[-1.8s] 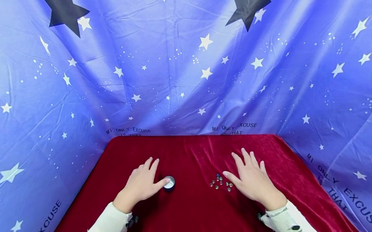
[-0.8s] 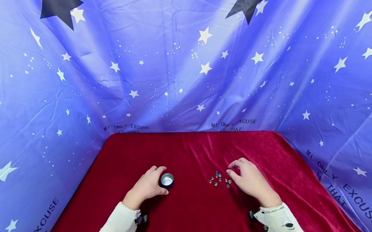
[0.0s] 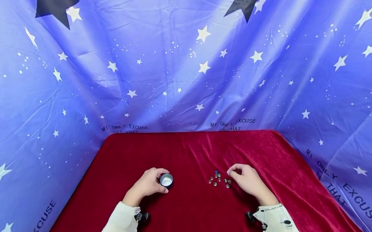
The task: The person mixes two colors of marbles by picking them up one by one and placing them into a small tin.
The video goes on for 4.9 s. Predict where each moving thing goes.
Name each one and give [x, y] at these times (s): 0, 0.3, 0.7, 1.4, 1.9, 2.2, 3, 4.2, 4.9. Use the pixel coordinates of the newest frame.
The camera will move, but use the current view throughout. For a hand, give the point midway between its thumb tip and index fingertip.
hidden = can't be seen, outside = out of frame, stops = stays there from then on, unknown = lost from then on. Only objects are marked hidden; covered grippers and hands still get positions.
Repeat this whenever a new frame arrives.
clear greenish glass marble: [227, 186] [227, 186] [227, 186] [228, 186] [228, 187] [228, 187] [224, 184] [211, 172] [200, 170]
right hand: [233, 173] [233, 178] [233, 181] [233, 187] [234, 187] [233, 187] [230, 185] [217, 175] [205, 173]

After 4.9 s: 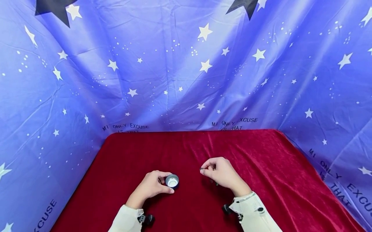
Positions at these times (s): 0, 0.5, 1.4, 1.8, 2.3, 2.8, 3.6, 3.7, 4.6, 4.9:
clear greenish glass marble: [201, 169] [198, 168] [187, 176] [184, 178] [181, 178] [179, 180] [177, 180] [177, 181] [176, 183] [175, 183]
right hand: [206, 173] [203, 170] [191, 178] [188, 181] [185, 180] [183, 181] stops

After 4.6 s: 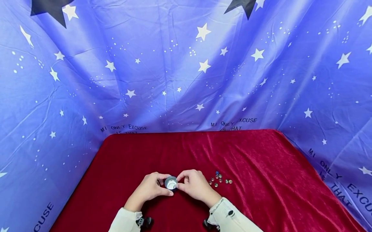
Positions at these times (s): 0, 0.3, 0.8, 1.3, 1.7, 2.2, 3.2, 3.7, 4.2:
right hand: [181, 184] [181, 184] [185, 182] [192, 177] [199, 173] [206, 169] [218, 167] [221, 172] [220, 176]

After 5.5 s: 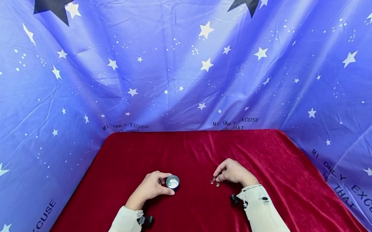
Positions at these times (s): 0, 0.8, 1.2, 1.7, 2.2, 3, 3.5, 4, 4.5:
clear glass marble: hidden [219, 173] [218, 171] [217, 164] [215, 163] [206, 164] [196, 168] [186, 171] [183, 171]
right hand: [221, 180] [225, 176] [224, 172] [223, 167] [220, 166] [211, 166] [200, 170] [190, 173] [187, 174]

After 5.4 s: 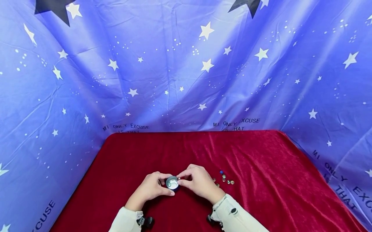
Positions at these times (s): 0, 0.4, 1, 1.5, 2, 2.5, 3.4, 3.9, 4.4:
right hand: [181, 181] [180, 182] [178, 183] [182, 183] [186, 183] [194, 182] [216, 173] [225, 171] [229, 174]

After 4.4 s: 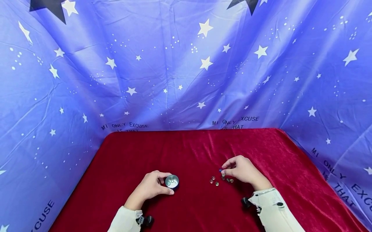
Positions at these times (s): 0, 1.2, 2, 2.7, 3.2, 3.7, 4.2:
yellowish glass marble: [231, 181] [231, 181] [231, 181] [231, 177] [227, 174] [218, 169] [209, 166]
right hand: [228, 172] [236, 183] [238, 183] [237, 179] [232, 177] [224, 172] [214, 170]

